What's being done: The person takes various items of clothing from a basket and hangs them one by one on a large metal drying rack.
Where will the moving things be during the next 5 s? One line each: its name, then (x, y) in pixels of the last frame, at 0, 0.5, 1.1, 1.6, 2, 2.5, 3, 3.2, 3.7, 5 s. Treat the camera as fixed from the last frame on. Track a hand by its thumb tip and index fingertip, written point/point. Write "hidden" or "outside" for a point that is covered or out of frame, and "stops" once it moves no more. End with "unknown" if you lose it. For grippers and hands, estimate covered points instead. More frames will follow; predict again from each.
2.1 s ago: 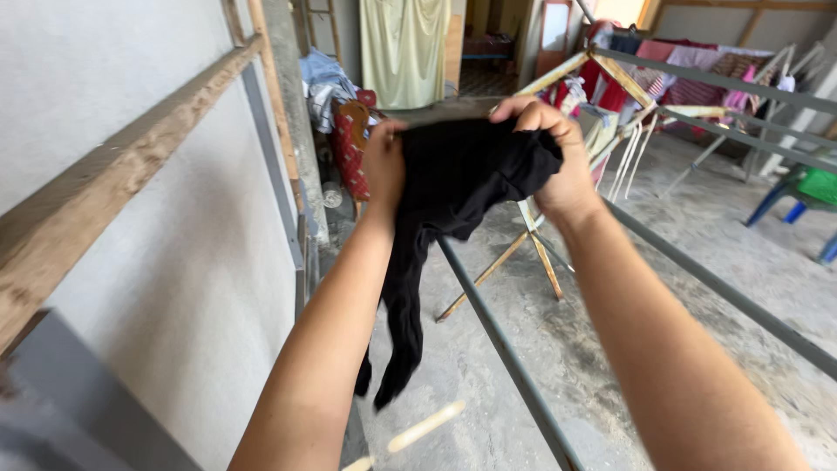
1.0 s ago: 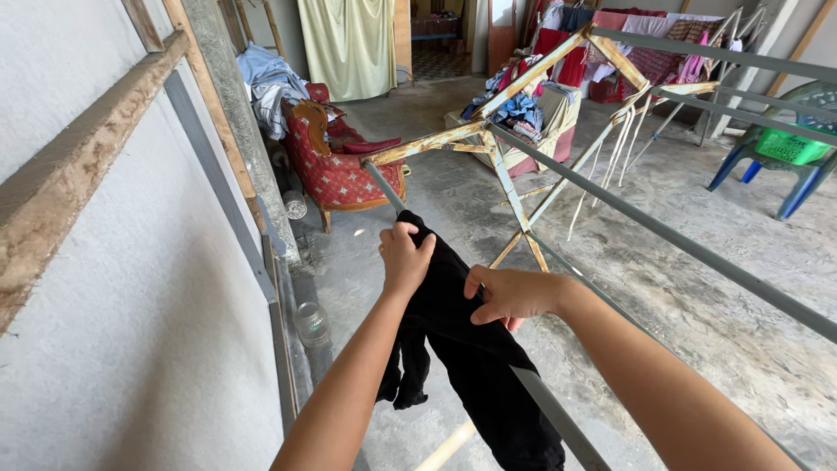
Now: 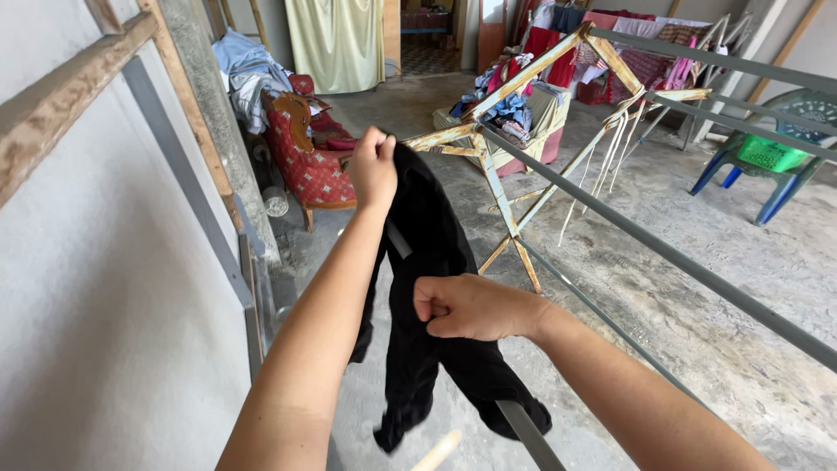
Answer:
black leggings: (432, 268) (435, 334) (420, 319) (430, 330) (423, 322) (439, 350) (403, 333) (399, 293) (405, 324) (426, 321)
left hand: (394, 139)/(384, 148) (402, 210)/(410, 199) (405, 166)/(395, 163) (402, 219)/(383, 194) (404, 169)/(396, 161) (426, 249)/(411, 260) (412, 221)/(401, 214) (389, 192)/(374, 183) (393, 236)/(385, 242) (395, 227)/(390, 233)
right hand: (432, 335)/(433, 322) (406, 312)/(413, 300) (404, 312)/(411, 301) (406, 303)/(416, 293) (405, 307)/(414, 297) (406, 295)/(415, 288) (456, 254)/(462, 259) (450, 284)/(447, 294) (425, 318)/(437, 322) (432, 257)/(439, 272)

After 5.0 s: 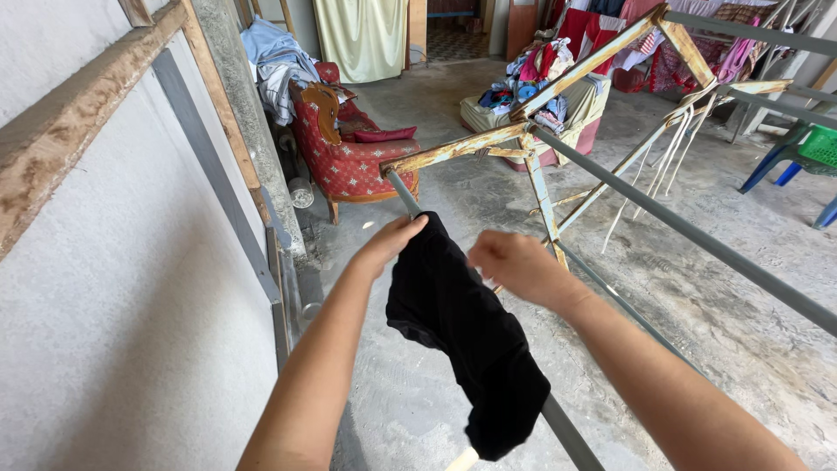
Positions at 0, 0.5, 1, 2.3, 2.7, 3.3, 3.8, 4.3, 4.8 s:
black leggings: (464, 327) (459, 316) (463, 316) (430, 254) (421, 264) (421, 264) (421, 264) (421, 264) hidden
left hand: (425, 218)/(418, 224) (442, 187)/(430, 197) (439, 193)/(425, 188) (415, 169)/(416, 170) (430, 167)/(429, 155) (534, 175)/(537, 162) (724, 246)/(730, 233) outside unknown
right hand: (467, 254)/(474, 271) (473, 286)/(497, 286) (480, 271)/(497, 277) (448, 228)/(462, 230) (464, 213)/(475, 212) (562, 212)/(573, 210) (770, 289)/(777, 289) outside unknown

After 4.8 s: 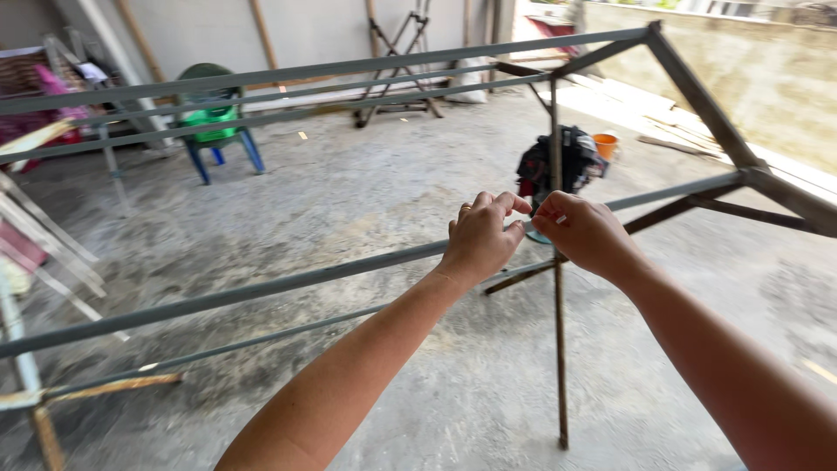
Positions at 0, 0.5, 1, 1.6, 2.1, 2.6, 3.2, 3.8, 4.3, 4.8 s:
left hand: (519, 227)/(525, 210) (677, 212)/(682, 191) (825, 223)/(832, 201) outside (817, 193)/(800, 174) (729, 175)/(710, 161) (682, 173)/(669, 163) (641, 133)/(630, 130) (596, 116)/(589, 114) (567, 141)/(560, 142)
right hand: (533, 221)/(544, 222) (701, 209)/(706, 210) outside outside (793, 183)/(787, 187) (732, 175)/(729, 180) (712, 159)/(706, 164) (662, 123)/(658, 128) (621, 102)/(618, 107) (582, 135)/(579, 138)

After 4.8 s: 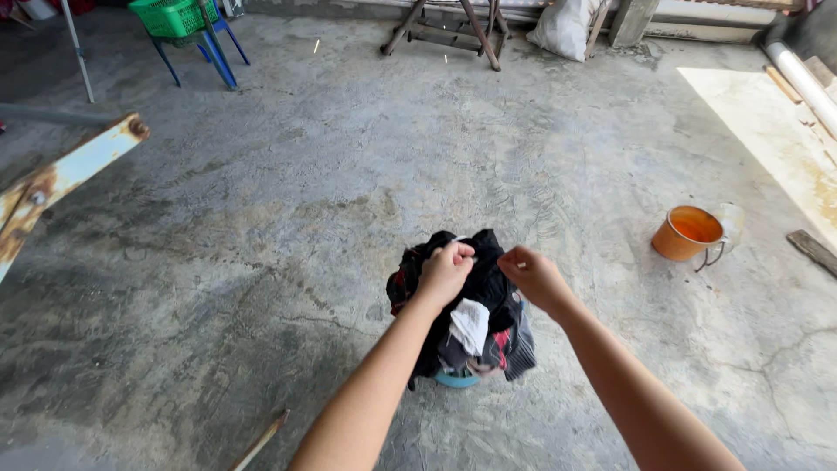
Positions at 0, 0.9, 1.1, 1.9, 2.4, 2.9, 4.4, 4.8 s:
black pants with white pockets: (473, 277) (498, 274) (505, 273) (444, 251) (405, 252) (391, 239) outside outside
left hand: (472, 260)/(468, 251) (498, 291)/(489, 266) (503, 280)/(491, 265) (439, 227)/(442, 221) (361, 235)/(355, 231) (325, 256)/(301, 254) outside outside
right hand: (503, 263)/(504, 260) (521, 271)/(518, 252) (522, 256)/(519, 242) (468, 266)/(455, 225) (439, 220)/(426, 211) (387, 170)/(382, 188) outside outside

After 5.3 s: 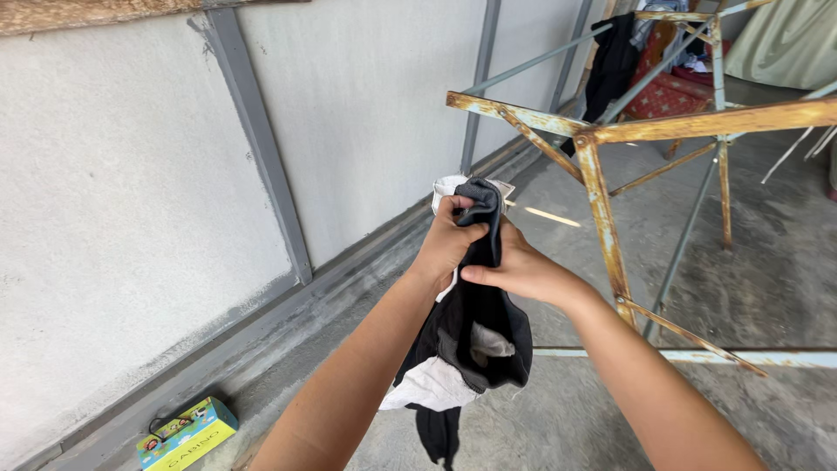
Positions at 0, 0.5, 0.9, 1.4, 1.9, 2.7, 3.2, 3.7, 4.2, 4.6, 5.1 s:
black pants with white pockets: (468, 327) (431, 240) (392, 215) (367, 204) (367, 180) (434, 151) (478, 139) (496, 122) (500, 107) (508, 85) (526, 69)
left hand: (487, 226)/(473, 204) (405, 165)/(393, 155) (382, 130)/(385, 133) (360, 122)/(373, 124) (337, 100)/(350, 111) (442, 113)/(424, 111) (488, 100)/(473, 115) (504, 84)/(509, 92) (493, 66)/(492, 62) (504, 20)/(515, 18) (527, 67)/(517, 40)
right hand: (464, 272)/(489, 208) (440, 184)/(428, 164) (405, 132)/(406, 124) (403, 169)/(407, 162) (375, 131)/(387, 131) (452, 94)/(464, 90) (491, 82)/(499, 76) (503, 63)/(505, 54) (531, 63)/(535, 55) (556, 35)/(566, 27) (561, 10)/outside

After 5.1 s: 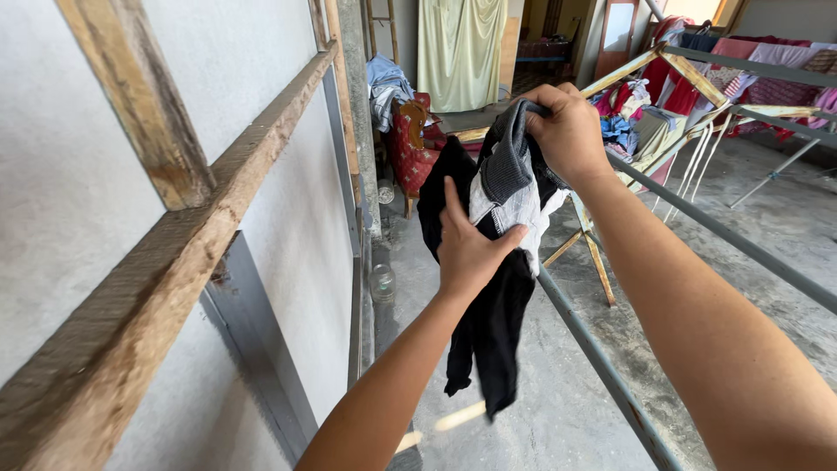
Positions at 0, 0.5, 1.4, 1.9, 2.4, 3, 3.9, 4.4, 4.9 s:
black pants with white pockets: (507, 229) (487, 198) (510, 220) (556, 274) (589, 331) (582, 341) (585, 334) (600, 329) (582, 344)
left hand: (517, 228)/(446, 180) (421, 133)/(400, 116) (450, 154)/(474, 158) (488, 241)/(485, 254) (544, 293)/(548, 316) (512, 245)/(516, 254) (547, 241)/(532, 214) (512, 220)/(501, 217) (609, 213)/(633, 212)
right hand: (525, 121)/(524, 102) (548, 127)/(549, 101) (581, 114)/(598, 111) (629, 165)/(623, 164) (683, 215)/(664, 210) (686, 270)/(684, 282) (609, 184)/(613, 180) (656, 215)/(658, 205) (664, 268)/(657, 247)

